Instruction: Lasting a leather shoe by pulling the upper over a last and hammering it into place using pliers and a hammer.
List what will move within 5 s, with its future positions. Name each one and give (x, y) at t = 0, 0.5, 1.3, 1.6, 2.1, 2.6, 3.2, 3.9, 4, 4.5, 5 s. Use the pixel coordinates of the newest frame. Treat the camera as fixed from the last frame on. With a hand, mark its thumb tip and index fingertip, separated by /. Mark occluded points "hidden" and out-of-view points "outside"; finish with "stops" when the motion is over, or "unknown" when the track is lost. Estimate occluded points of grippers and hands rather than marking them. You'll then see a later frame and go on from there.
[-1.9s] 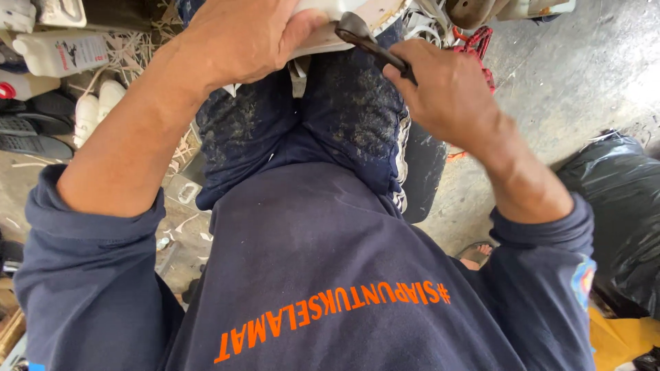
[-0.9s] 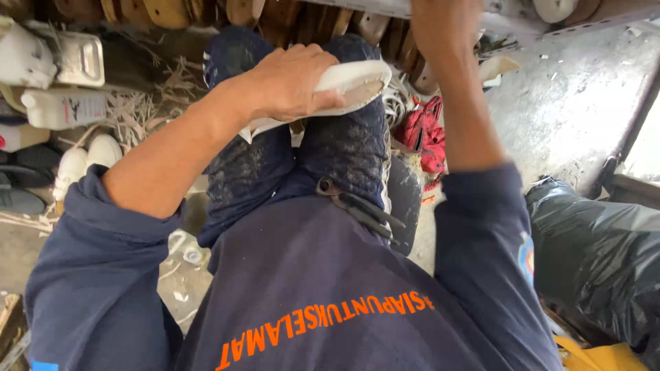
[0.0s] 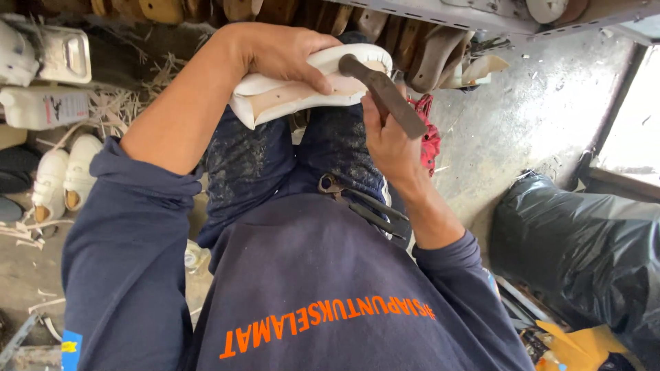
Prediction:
white leather shoe on a wooden last: (309, 88) (313, 85) (313, 83) (316, 84) (320, 142) (299, 97) (309, 98) (318, 84) (317, 82) (316, 106) (313, 123)
wooden-handled cobbler's hammer: (384, 95) (375, 95) (304, 130) (273, 126) (390, 136) (432, 359) (277, 170) (507, 48) (486, 39) outside (464, 40)
left hand: (331, 94)/(348, 60) (331, 92)/(351, 58) (324, 42)/(330, 51) (325, 42)/(322, 70) (295, 171)/(271, 138) (275, 130)/(202, 78) (266, 128)/(214, 87) (333, 101)/(318, 77) (334, 100)/(320, 77) (324, 128)/(331, 124) (314, 153)/(332, 145)
right hand: (373, 94)/(366, 73) (370, 95)/(377, 100) (321, 122)/(333, 115) (300, 121)/(312, 102) (406, 129)/(405, 117) (481, 298)/(472, 231) (283, 154)/(283, 130) (451, 94)/(442, 94) (432, 86)/(429, 90) (481, 61)/(470, 71) (414, 96)/(405, 81)

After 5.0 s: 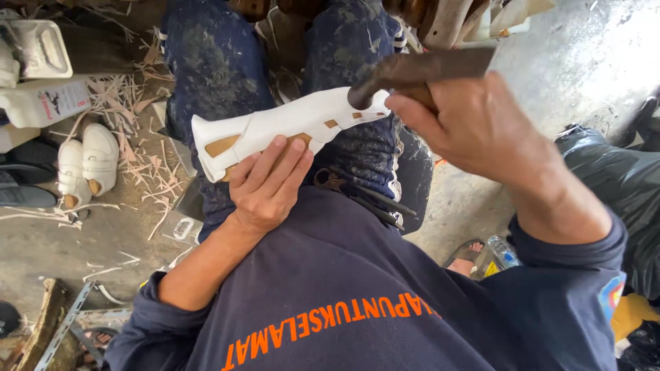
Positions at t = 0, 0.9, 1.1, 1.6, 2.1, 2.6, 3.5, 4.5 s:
white leather shoe on a wooden last: (291, 126) (285, 128) (284, 119) (291, 102) stops
wooden-handled cobbler's hammer: hidden (342, 109) (380, 98) outside outside outside stops
black wristwatch: hidden hidden hidden hidden hidden (218, 91) (337, 192) hidden
left hand: (290, 166)/(312, 152) (289, 166)/(307, 153) (289, 164)/(307, 149) (153, 75)/(120, 27) outside (189, 59)/(173, 15) (331, 166)/(326, 150) outside
right hand: (400, 97)/(392, 73) (382, 63)/(419, 92) (420, 74)/(440, 95) outside outside (367, 141)/(363, 127) (330, 171)/(333, 165) (325, 163)/(321, 156)

